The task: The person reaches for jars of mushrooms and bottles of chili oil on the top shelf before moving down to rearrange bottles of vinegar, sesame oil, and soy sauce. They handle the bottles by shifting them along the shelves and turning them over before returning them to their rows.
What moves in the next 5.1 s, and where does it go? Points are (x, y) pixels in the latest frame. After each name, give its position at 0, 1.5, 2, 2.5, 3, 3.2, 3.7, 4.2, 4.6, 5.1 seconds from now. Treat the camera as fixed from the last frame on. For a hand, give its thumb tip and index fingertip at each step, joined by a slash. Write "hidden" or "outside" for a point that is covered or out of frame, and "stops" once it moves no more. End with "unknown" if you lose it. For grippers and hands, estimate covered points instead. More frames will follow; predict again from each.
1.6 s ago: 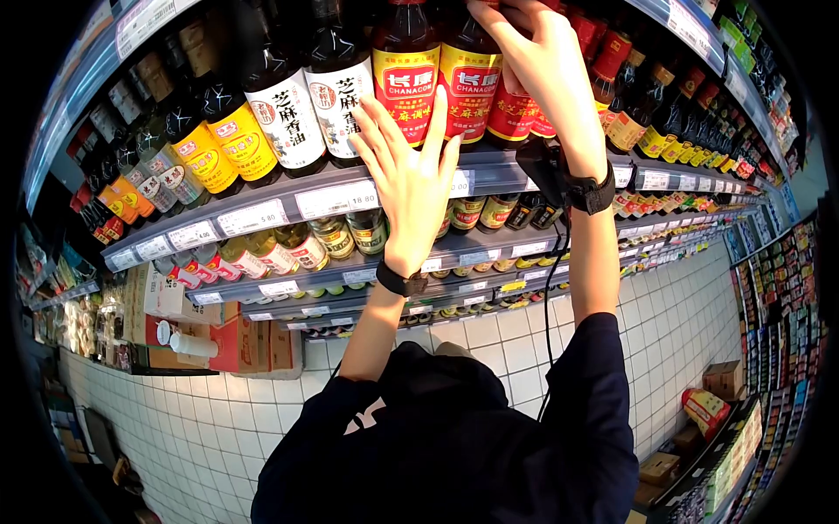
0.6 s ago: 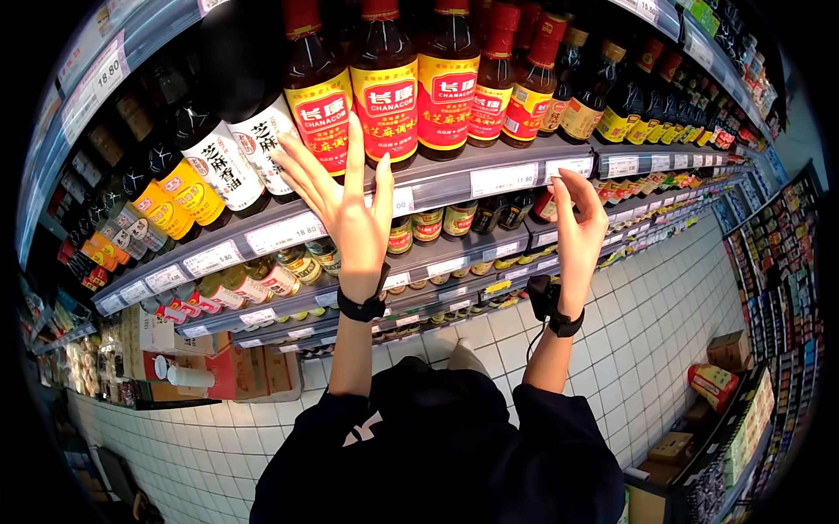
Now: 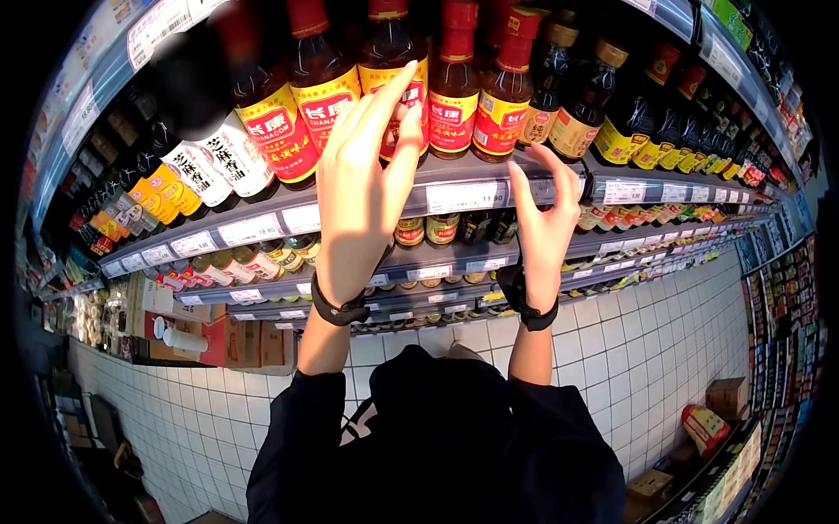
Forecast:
small red-capped sesame oil bottle: (502, 105) (485, 106) (484, 107) (467, 108) stops
left hand: (418, 105)/(415, 57) (477, 49)/(445, 54) (551, 62)/(513, 39) (539, 62)/(501, 45) (562, 66)/(531, 41) (587, 85)/(551, 56) (599, 80)/(561, 61) (592, 84)/(545, 66) (597, 88)/(552, 69) (598, 90)/(551, 71)
right hand: (509, 165)/(535, 142) (499, 161)/(527, 133) (565, 163)/(572, 140) (573, 143)/(606, 112) (565, 139)/(601, 110) (565, 137)/(603, 109) (565, 136)/(605, 110) (573, 141)/(616, 109) stops

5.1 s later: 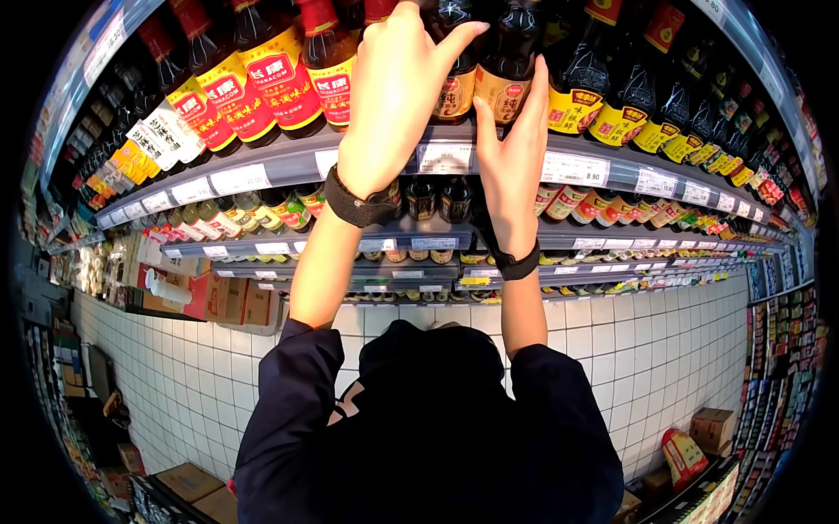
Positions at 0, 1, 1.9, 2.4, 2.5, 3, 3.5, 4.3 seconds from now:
left hand: (481, 25)/(431, 16) (365, 225)/(367, 213) (424, 217)/(398, 186) (439, 200)/(406, 180) (441, 198)/(409, 189) (440, 197)/(413, 197) (436, 207)/(398, 190) (406, 221)/(385, 211)
right hand: (484, 96)/(543, 56) (521, 176)/(522, 155) (437, 207)/(475, 180) (443, 212)/(477, 187) (443, 213)/(477, 188) (444, 212)/(478, 189) stops

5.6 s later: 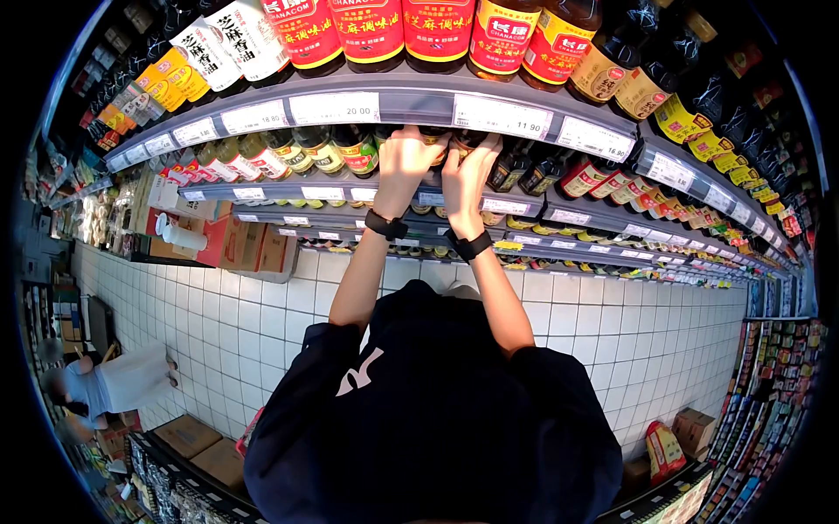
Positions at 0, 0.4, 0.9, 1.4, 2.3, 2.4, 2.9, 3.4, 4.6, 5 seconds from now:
chili oil bottle with yellow and red label: (467, 147) (470, 149) (462, 159) (468, 160) (463, 159) (457, 162) hidden hidden (478, 146) (463, 157)
left hand: (450, 135)/(420, 135) (455, 135)/(421, 130) (455, 138)/(433, 135) (449, 136)/(435, 110) (382, 126)/(376, 116) (374, 123)/(364, 106) (400, 108)/(382, 95) (400, 111)/(382, 99) (359, 164)/(343, 163) (363, 164)/(353, 167)
right hand: (454, 147)/(496, 121) (454, 146)/(503, 130) (466, 138)/(492, 120) (462, 130)/(490, 106) (474, 141)/(505, 118) (474, 149)/(498, 133) (408, 133)/(449, 105) (414, 139)/(445, 107) (417, 137)/(451, 102) (454, 159)/(474, 136)

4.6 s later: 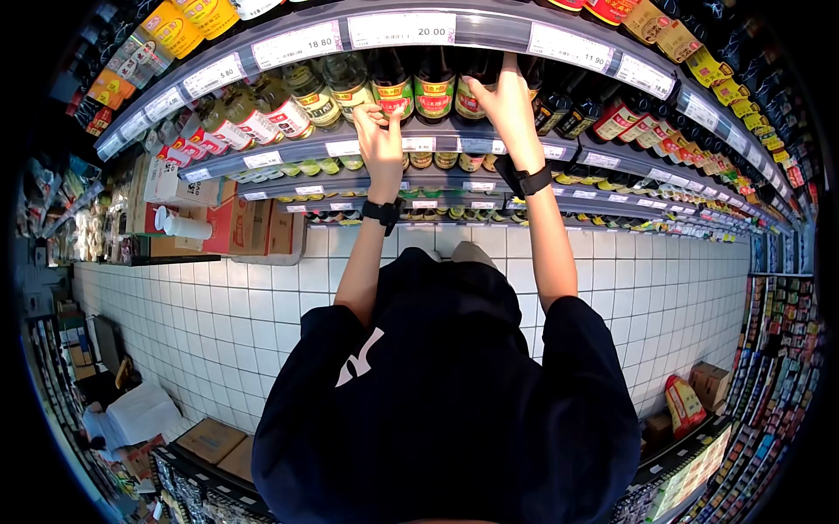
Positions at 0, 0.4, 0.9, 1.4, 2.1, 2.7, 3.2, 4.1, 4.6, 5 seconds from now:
left hand: (400, 106)/(381, 107) (402, 108)/(390, 112) (406, 122)/(395, 119) (416, 135)/(408, 125) (508, 201)/(501, 192) (535, 245)/(528, 235) (544, 257)/(533, 249) (595, 246)/(588, 239) (684, 186)/(682, 173) (700, 166)/(706, 145)
right hand: (466, 74)/(499, 42) (511, 93)/(527, 72) (530, 141)/(532, 128) (558, 197)/(559, 187) (624, 245)/(633, 231) (643, 252)/(644, 239) (649, 265)/(648, 252) (662, 263)/(661, 253) (725, 214)/(727, 204) (721, 138)/(720, 136)

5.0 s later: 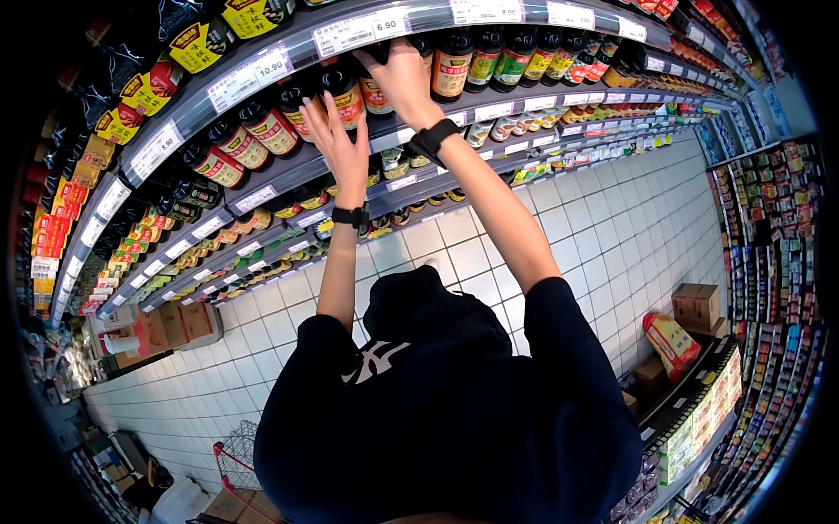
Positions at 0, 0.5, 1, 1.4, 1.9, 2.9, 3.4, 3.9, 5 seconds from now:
soy sauce bottle with green label: (484, 60) (484, 60) (484, 60) (484, 60) (484, 60) (497, 71) (487, 65) (480, 63) (480, 63)
left hand: (365, 110)/(326, 87) (370, 108)/(338, 89) (429, 114)/(400, 87) (483, 120)/(476, 94) (502, 126)/(496, 105) (489, 96)/(463, 84) (486, 98)/(461, 84) (490, 100)/(465, 85) (551, 113)/(541, 93)
right hand: (349, 52)/(374, 43) (353, 47)/(367, 38) (410, 50)/(411, 42) (496, 32)/(500, 29) (476, 28)/(471, 23) (494, 25)/(493, 29) (490, 38)/(493, 25) (511, 76)/(519, 79) (573, 32)/(584, 35)

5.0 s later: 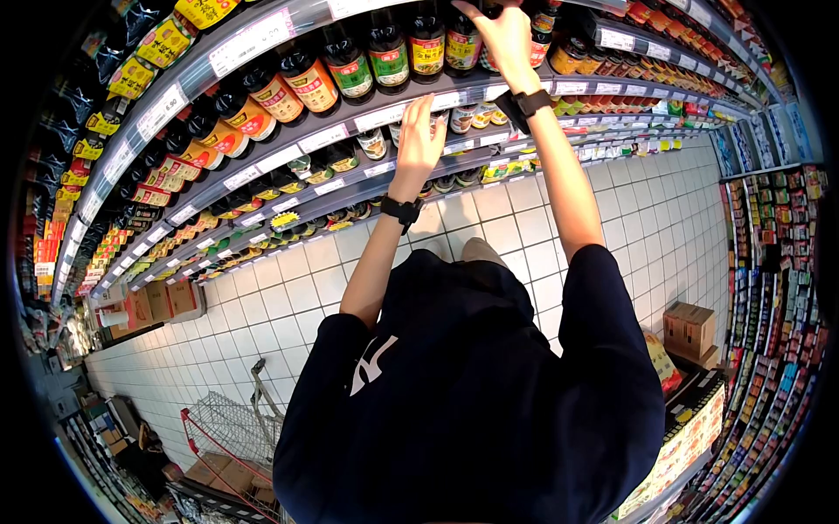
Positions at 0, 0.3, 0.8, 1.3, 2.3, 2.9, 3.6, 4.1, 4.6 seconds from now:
soy sauce bottle with red label: (539, 42) (539, 42) (539, 42) (539, 42) (523, 43) (520, 43) (525, 41) (525, 39) hidden
left hand: (441, 116)/(431, 92) (474, 104)/(454, 78) (478, 93)/(444, 70) (485, 94)/(454, 68) (521, 115)/(508, 100) (415, 259)/(407, 255) (429, 284)/(420, 278) (425, 328)/(417, 322) (454, 351)/(449, 342)
right hand: (456, 6)/(488, 8) outside outside outside (523, 25)/(546, 12) (526, 29)/(533, 9) (551, 50)/(553, 33) (527, 230)/(522, 222) (527, 303)/(524, 297)

